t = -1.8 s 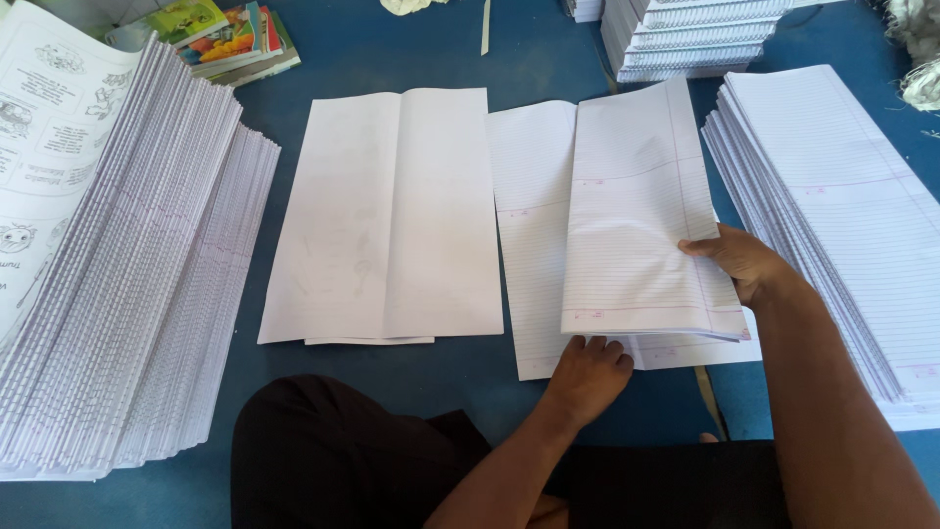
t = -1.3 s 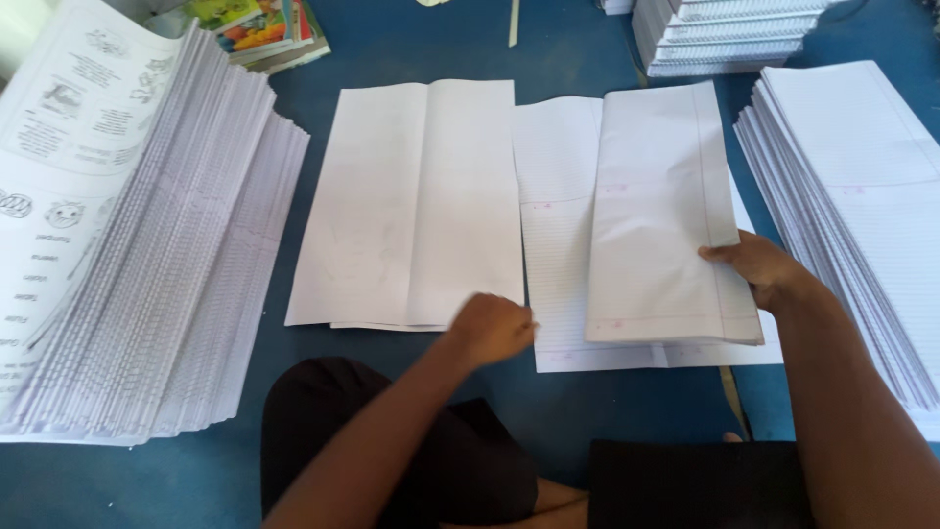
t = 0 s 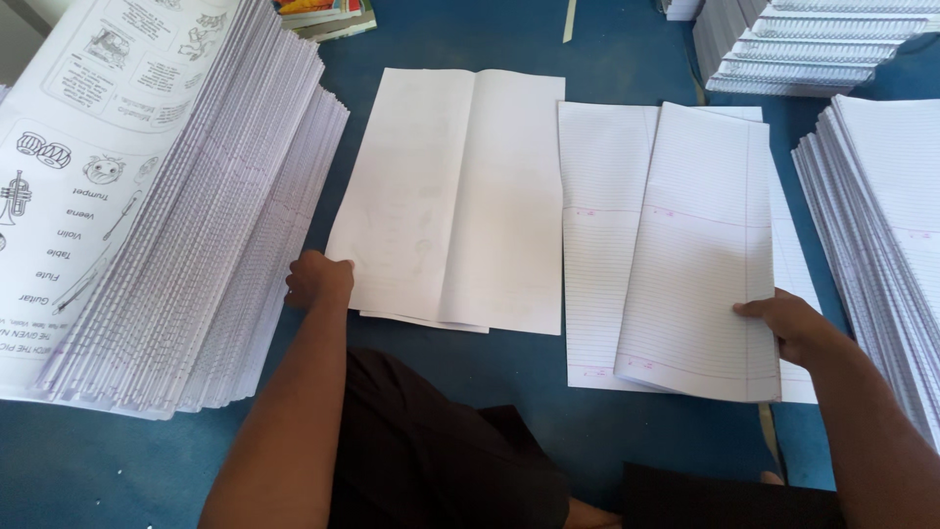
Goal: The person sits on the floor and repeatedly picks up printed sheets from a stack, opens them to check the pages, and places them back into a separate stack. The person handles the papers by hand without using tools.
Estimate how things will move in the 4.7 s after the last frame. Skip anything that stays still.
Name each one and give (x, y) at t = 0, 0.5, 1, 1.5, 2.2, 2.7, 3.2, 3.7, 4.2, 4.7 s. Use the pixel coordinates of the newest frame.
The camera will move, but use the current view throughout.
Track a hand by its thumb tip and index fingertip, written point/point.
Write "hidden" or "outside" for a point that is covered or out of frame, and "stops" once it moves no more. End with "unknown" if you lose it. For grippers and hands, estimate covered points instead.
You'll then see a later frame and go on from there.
folded bundle of ruled paper: (702, 251) (701, 253) (702, 253) (710, 250) (647, 198) (534, 181) (538, 189) (551, 284) hidden hidden
printed sheet with instrument pictures: (457, 198) (456, 200) (452, 204) (455, 204) (454, 201) (433, 192) (464, 171) (505, 186) (508, 196) (508, 199)
printed sheet with blank inner side: hidden hidden hidden hidden (273, 211) (273, 211) (273, 211) (273, 211) (273, 211) (308, 208)
left hand: (349, 266)/(323, 268) (333, 259)/(327, 263) (323, 245)/(321, 252) (347, 237)/(343, 259) (379, 201)/(389, 229) (399, 213)/(408, 212) (455, 231)/(466, 233) (498, 243)/(512, 258) (460, 241)/(468, 248) (337, 278)/(338, 296)
right hand: (735, 305)/(750, 302) (733, 307)/(746, 304) (734, 307)/(750, 304) (746, 298)/(759, 286) (687, 251)/(699, 237) (570, 225)/(576, 207) (541, 229)/(548, 215) (544, 236)/(545, 225) (541, 245)/(543, 240) (548, 251)/(549, 243)

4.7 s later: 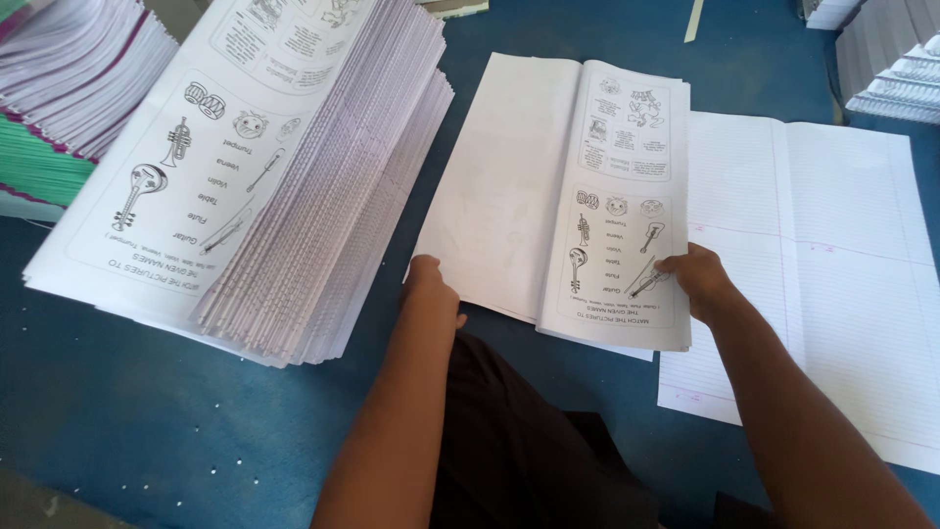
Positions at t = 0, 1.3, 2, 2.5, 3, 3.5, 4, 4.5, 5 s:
printed sheet with instrument pictures: (620, 203) (624, 204) (631, 202) (629, 197) (621, 192) (625, 192) (627, 157) (700, 126) (780, 103)
printed sheet with blank inner side: (502, 184) (513, 184) (526, 187) stops
left hand: (441, 257)/(435, 275) (489, 251)/(478, 253) (464, 235)/(423, 219) (553, 247)/(557, 249) (561, 243)/(567, 251) (564, 248)/(570, 256) (549, 207)/(560, 205) (617, 105)/(626, 96) (659, 121)/(669, 105)
right hand: (659, 262)/(657, 253) (662, 264)/(661, 256) (668, 260)/(664, 250) (666, 254)/(661, 249) (658, 232)/(663, 247) (662, 230)/(663, 231) (677, 218)/(672, 196) (730, 219)/(729, 192) (856, 133)/(888, 71)

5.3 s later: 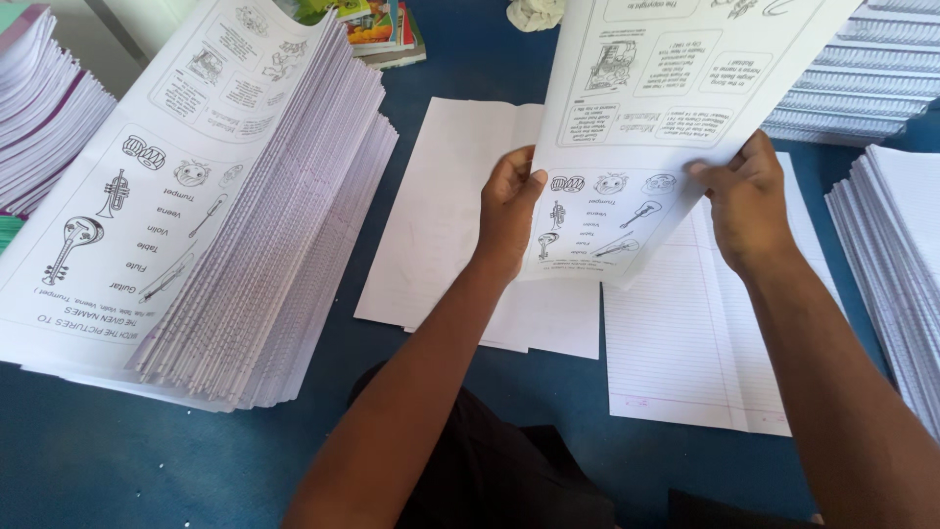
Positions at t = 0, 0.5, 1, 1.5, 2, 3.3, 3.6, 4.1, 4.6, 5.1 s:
printed sheet with instrument pictures: (639, 132) (646, 133) (651, 134) (639, 135) (577, 107) (211, 138) (222, 159) (226, 165) (214, 171) (189, 164)
left hand: (544, 171)/(548, 154) (575, 184)/(581, 178) (554, 189)/(556, 183) (558, 185)/(562, 184) (504, 101)/(504, 97) (69, 105)/(61, 92) (106, 120)/(87, 106) (127, 133)/(99, 115) (131, 139)/(85, 104) (304, 103)/(294, 69)
right hand: (694, 163)/(705, 127) (675, 151)/(695, 123) (678, 155)/(695, 121) (671, 215)/(671, 203) (627, 183)/(624, 172) (188, 177)/(197, 178) (204, 187)/(219, 187) (199, 190)/(227, 191) (199, 191)/(247, 170) (366, 182)/(394, 162)

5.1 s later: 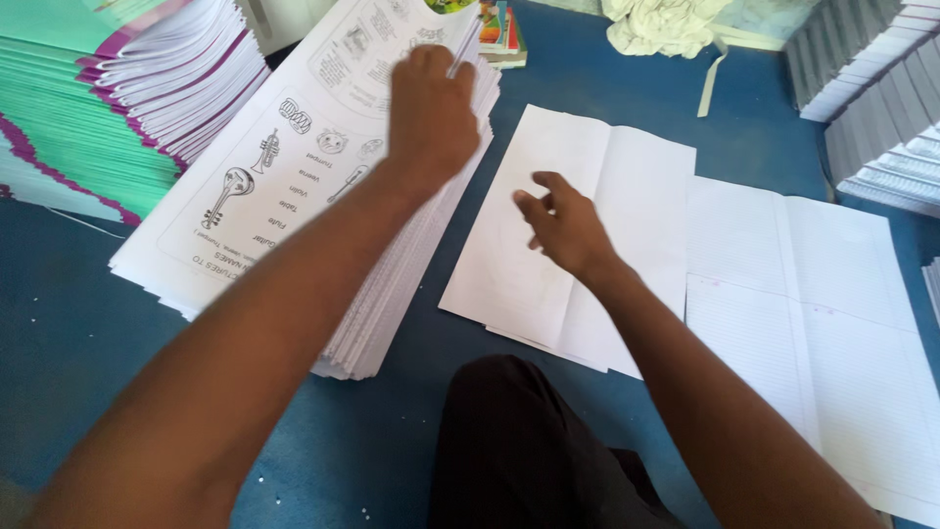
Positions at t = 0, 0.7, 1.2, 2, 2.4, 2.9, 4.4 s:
printed sheet with instrument pictures: (308, 147) (346, 137) stops
large creased ruled sheet: (797, 312) (797, 312) (797, 312) (829, 335) (816, 332) stops
left hand: (464, 110)/(464, 76) (631, 284)/(623, 265) (702, 376)/(685, 365) (740, 375)/(726, 386) (715, 355)/(696, 366) (709, 362)/(689, 371) (708, 358)/(696, 370)
right hand: (517, 195)/(535, 178) (727, 299)/(739, 290) (760, 386)/(773, 379) (782, 391)/(789, 384) (866, 393)/(883, 383) outside outside

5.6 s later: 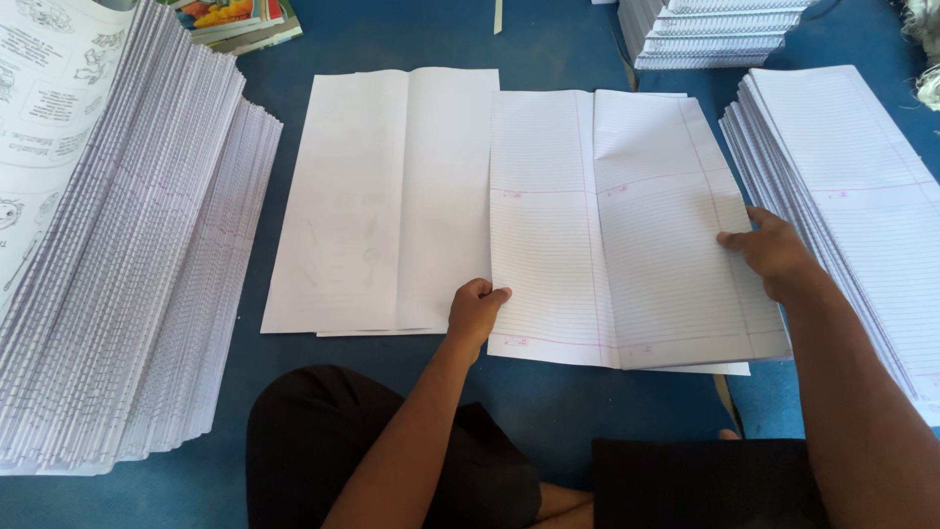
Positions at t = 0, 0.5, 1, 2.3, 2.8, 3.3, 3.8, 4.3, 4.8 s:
large creased ruled sheet: (595, 228) (596, 229) (588, 230) (643, 227) (642, 230) (639, 232) (645, 228) (647, 228) (636, 209)
left hand: (509, 290)/(502, 305) (510, 288)/(504, 303) (554, 262)/(554, 270) (599, 282)/(595, 279) (567, 282)/(563, 276) (581, 283)/(583, 285) (585, 273)/(587, 275) (586, 288)/(586, 292) (469, 255)/(470, 256)
right hand: (721, 236)/(750, 213) (718, 247)/(747, 225) (708, 263)/(737, 236) (686, 266)/(693, 265) (687, 264)/(688, 267) (681, 265)/(692, 264) (695, 251)/(703, 270) (692, 262)/(702, 260) (682, 244)/(687, 227)

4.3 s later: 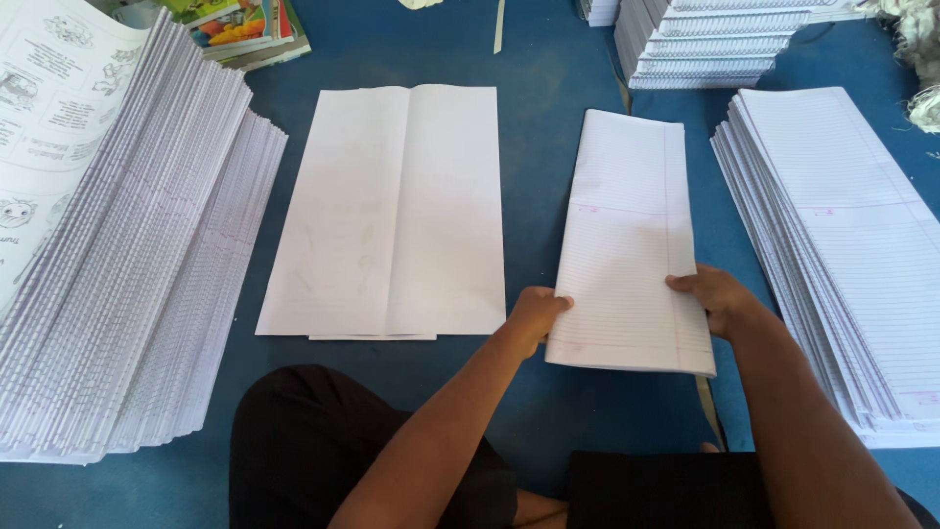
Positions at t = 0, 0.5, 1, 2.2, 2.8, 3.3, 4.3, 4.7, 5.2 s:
large creased ruled sheet: (629, 242) (615, 224) (508, 207) (500, 225) (510, 222) (509, 224) (492, 204) (443, 198) (435, 203)
printed sheet with blank inner side: (395, 209) (395, 209) (385, 220) (375, 217) (376, 217) (373, 219) (372, 218) (346, 213) (337, 197)
left hand: (569, 299)/(570, 303) (458, 264)/(460, 266) (290, 283)/(274, 278) (266, 275)/(256, 278) (291, 263)/(279, 266) (276, 256)/(269, 259) (286, 256)/(285, 267) (295, 239)/(298, 244) (334, 232)/(342, 240)
right hand: (670, 276)/(682, 274) (657, 257)/(665, 242) (547, 239)/(552, 223) (541, 256)/(552, 237) (550, 253)/(559, 236) (549, 253)/(560, 235) (535, 234)/(540, 218) (484, 225)/(486, 208) (470, 227)/(475, 212)

